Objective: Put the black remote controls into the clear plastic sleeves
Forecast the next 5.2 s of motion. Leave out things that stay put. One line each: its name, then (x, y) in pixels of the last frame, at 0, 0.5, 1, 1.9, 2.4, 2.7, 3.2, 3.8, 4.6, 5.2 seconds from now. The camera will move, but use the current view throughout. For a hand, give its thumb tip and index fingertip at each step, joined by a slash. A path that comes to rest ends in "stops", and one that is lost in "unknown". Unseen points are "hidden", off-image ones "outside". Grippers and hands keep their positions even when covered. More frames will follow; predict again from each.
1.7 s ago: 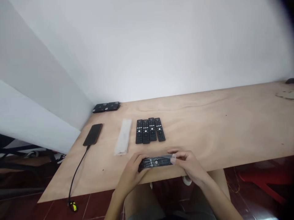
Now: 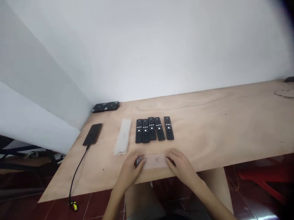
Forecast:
clear plastic sleeve: (155, 161) (157, 160) (157, 160) (142, 148) (122, 137) stops
black remote control: (139, 131) (139, 131) (139, 131) (139, 131) (139, 131) (139, 131) (139, 131) (146, 155) (160, 160) (157, 159)
left hand: (144, 159)/(145, 156) (141, 158)/(138, 154) (138, 152)/(134, 143) (135, 144)/(132, 139) (121, 127)/(118, 123) (131, 124)/(128, 119) (129, 131)/(128, 124) (147, 167)/(153, 156) (145, 169)/(149, 163) (151, 158)/(151, 156)
right hand: (167, 158)/(163, 160) (177, 157)/(174, 155) (155, 157)/(156, 159) (152, 154)/(151, 156) (153, 152)/(153, 159) (153, 153)/(153, 159) (152, 153)/(153, 160) (158, 176)/(155, 166) (177, 163)/(172, 160) (170, 159)/(166, 153)

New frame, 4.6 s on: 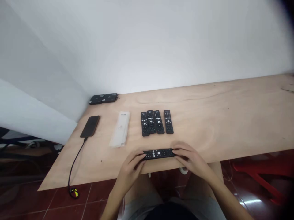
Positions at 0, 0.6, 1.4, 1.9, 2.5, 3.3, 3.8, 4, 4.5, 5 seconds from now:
clear plastic sleeve: (120, 129) (120, 129) (120, 129) (120, 129) (120, 129) (131, 138) (143, 139) (142, 141) (137, 141) (133, 144)
black remote control: (159, 153) (155, 152) (158, 150) (158, 149) (158, 151) (167, 151) (176, 154) (176, 153) (173, 150) (171, 148)
left hand: (143, 161)/(147, 156) (150, 151)/(150, 149) (149, 153)/(151, 145) (137, 157)/(136, 147) (152, 155)/(154, 148) (137, 151)/(139, 152) (155, 151)/(157, 150) (155, 152)/(159, 150) (151, 151)/(151, 150) (152, 152)/(156, 145)
right hand: (176, 156)/(171, 154) (168, 152)/(165, 146) (170, 150)/(166, 143) (171, 150)/(167, 144) (169, 153)/(163, 145) (177, 144)/(172, 147) (186, 146)/(186, 157) (185, 146)/(185, 156) (180, 143)/(179, 150) (177, 140)/(176, 147)

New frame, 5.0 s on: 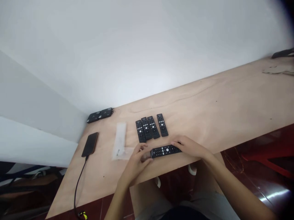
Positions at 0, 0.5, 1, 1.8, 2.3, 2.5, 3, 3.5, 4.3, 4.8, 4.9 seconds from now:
clear plastic sleeve: (131, 154) (133, 158) (134, 158) (141, 162) (142, 160) (145, 158) (146, 157) (152, 154) (153, 161) (136, 151) (134, 146)
black remote control: (166, 150) (164, 149) (164, 150) (160, 153) (155, 152) (149, 155) (144, 158) (148, 156) (151, 158) (135, 148) (133, 143)
left hand: (150, 158)/(153, 150) (154, 158)/(155, 147) (153, 162)/(154, 147) (161, 159)/(161, 146) (155, 156)/(157, 144) (157, 153)/(162, 142) (155, 151)/(159, 137) (160, 156)/(160, 143) (152, 162)/(151, 158) (136, 153)/(137, 145) (134, 149)/(137, 140)
right hand: (171, 142)/(172, 149) (169, 139)/(170, 147) (169, 141)/(172, 149) (165, 143)/(162, 147) (169, 145)/(163, 141) (164, 147)/(158, 142) (159, 150)/(158, 139) (169, 147)/(168, 141) (165, 171)/(163, 171) (160, 169)/(158, 171) (163, 159)/(161, 162)

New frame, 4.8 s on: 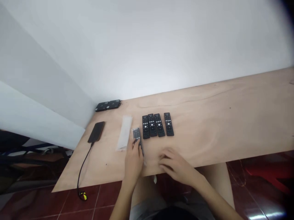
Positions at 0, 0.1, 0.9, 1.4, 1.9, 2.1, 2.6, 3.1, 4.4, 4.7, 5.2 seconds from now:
clear plastic sleeve: (139, 145) (137, 140) (139, 132) stops
black remote control: (138, 142) (137, 137) (139, 129) stops
black remote control: (146, 127) (146, 127) (146, 127) (145, 128) (157, 149) (157, 151) (160, 151) stops
left hand: (139, 147)/(141, 140) (138, 143)/(141, 134) (143, 148)/(144, 145) (142, 146)/(144, 139) (142, 154)/(147, 141) (147, 154)/(150, 147) (149, 153)/(152, 149) (150, 153)/(150, 151) (149, 158)/(149, 149) (151, 157)/(151, 150) (142, 154)/(145, 148)
right hand: (162, 166)/(159, 168) (166, 158)/(164, 160) (159, 159)/(162, 158) (147, 152)/(144, 139) (162, 167)/(158, 164) (171, 162)/(164, 161) (175, 150)/(168, 146) (171, 155)/(165, 146) (170, 154)/(166, 146) (170, 154)/(165, 147) (168, 156)/(162, 148)

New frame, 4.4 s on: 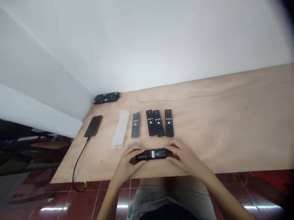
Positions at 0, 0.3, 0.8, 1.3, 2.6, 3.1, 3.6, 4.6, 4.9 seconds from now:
black remote control: (153, 154) (153, 154) (153, 155) (160, 154) (162, 159) (159, 159) (157, 157) (139, 161) (152, 158)
clear plastic sleeve: (120, 129) (120, 129) (120, 129) (122, 131) (128, 154) (129, 161) (135, 160) (143, 160) (158, 157)
left hand: (144, 160)/(145, 151) (147, 159)/(147, 152) (137, 156)/(141, 149) (117, 148)/(120, 147) (143, 166)/(148, 162) (151, 164)/(153, 155) (149, 164)/(152, 152) (158, 161)/(163, 148) (162, 164)/(164, 152)
right hand: (168, 157)/(163, 148) (167, 157)/(162, 149) (165, 159)/(159, 151) (170, 151)/(167, 153) (167, 164)/(163, 153) (165, 166)/(160, 153) (174, 153)/(171, 143) (163, 152)/(160, 144) (179, 154)/(177, 149)

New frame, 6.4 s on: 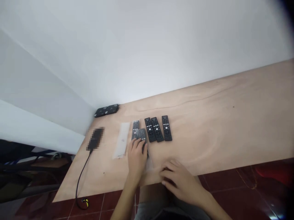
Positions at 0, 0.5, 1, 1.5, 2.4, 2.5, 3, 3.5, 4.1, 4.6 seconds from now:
black remote control: (143, 142) (142, 131) stops
black remote control: (150, 130) (150, 129) (165, 163) (159, 163) (161, 163) (161, 163) (161, 163) (160, 164) (164, 162) (169, 160)
clear plastic sleeve: (144, 149) (142, 136) stops
left hand: (146, 144)/(146, 141) (145, 136)/(151, 129) (160, 171)/(167, 161) (150, 170)/(150, 160) (150, 164)/(152, 158) (152, 168)/(154, 158) (140, 171)/(142, 159) (151, 172)/(152, 161) (146, 165)/(149, 157) (123, 159)/(125, 159)
right hand: (164, 182)/(161, 181) (165, 178)/(163, 181) (172, 174)/(168, 163) (172, 165)/(166, 161) (167, 166)/(161, 155) (167, 167)/(162, 155) (168, 166)/(162, 155) (167, 167)/(161, 156) (168, 167)/(162, 157) (172, 165)/(168, 153)

